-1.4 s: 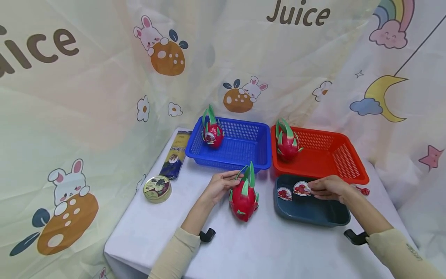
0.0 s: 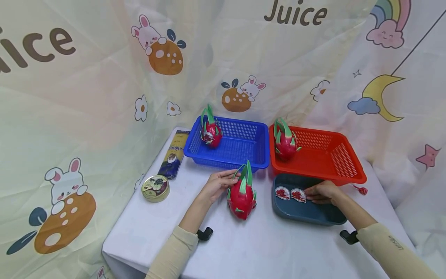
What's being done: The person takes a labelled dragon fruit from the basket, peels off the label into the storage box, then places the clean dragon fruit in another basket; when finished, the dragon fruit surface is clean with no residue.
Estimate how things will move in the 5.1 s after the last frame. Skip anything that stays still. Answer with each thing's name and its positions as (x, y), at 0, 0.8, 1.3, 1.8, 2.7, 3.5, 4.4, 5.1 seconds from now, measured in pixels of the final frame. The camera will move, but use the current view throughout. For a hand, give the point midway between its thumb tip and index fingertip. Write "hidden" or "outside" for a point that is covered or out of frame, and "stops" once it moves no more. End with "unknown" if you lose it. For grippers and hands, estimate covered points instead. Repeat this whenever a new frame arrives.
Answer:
red dragon fruit with green leaves: (241, 197) (241, 198) (242, 198) (242, 197) (242, 199) (242, 199) (243, 200) (266, 186)
left hand: (239, 176) (239, 176) (239, 176) (239, 176) (240, 177) (239, 176) (239, 174) (244, 168)
right hand: (309, 192) (312, 191) (312, 191) (315, 190) (280, 181) (257, 174) (250, 174) (279, 158)

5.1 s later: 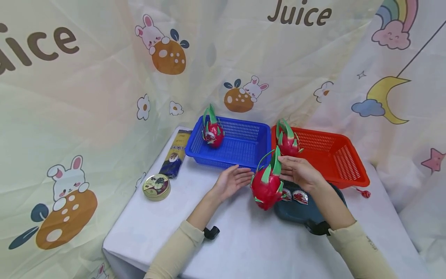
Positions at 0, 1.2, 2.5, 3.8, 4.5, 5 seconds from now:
red dragon fruit with green leaves: (267, 187) (314, 155) hidden (308, 151) stops
left hand: (246, 168) (270, 167) (272, 170) (249, 173) (227, 168) (214, 165)
right hand: (280, 159) (330, 130) unknown

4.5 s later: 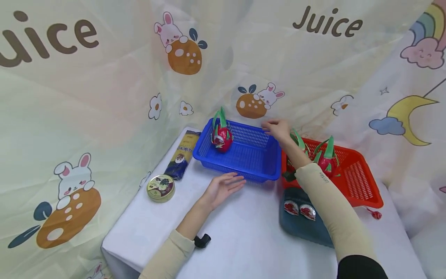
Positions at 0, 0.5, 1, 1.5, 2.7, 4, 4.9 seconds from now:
red dragon fruit with green leaves: (222, 137) (222, 137) (222, 137) (224, 140) (251, 156) (252, 213) (251, 212)
round red and white label: (219, 140) (219, 140) (219, 140) (218, 145) (246, 158) (255, 220) (254, 217)
left hand: (236, 175) (223, 171) (222, 170) (222, 168) (224, 168) (223, 169) (231, 171)
right hand: (265, 122) (236, 120) (228, 120) (229, 127) (269, 139) (265, 194) (273, 189)

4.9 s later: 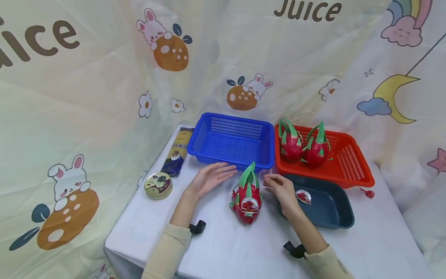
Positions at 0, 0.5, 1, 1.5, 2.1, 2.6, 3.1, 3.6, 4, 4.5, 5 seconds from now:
round red and white label: (249, 206) (249, 206) (250, 207) (251, 206) (253, 205) (259, 198) (270, 199) (289, 197) (298, 193) (297, 200) (295, 208)
left hand: (225, 164) (235, 170) (246, 177) (245, 179) stops
right hand: (267, 178) (263, 191) (259, 201) (259, 203) (261, 203) (265, 196) (278, 196) (300, 194) (307, 189) (306, 196) (304, 204)

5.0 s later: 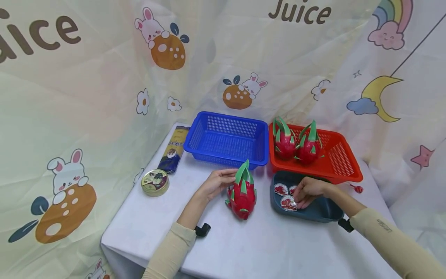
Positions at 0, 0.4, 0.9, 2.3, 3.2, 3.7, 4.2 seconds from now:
red dragon fruit with green leaves: (242, 198) (241, 197) (241, 198) (245, 198) (301, 164) hidden hidden
left hand: (238, 176) (238, 176) (238, 176) (238, 172) (261, 170) (269, 167) unknown
right hand: (297, 200) (298, 199) (279, 179) (256, 176) (325, 144) unknown

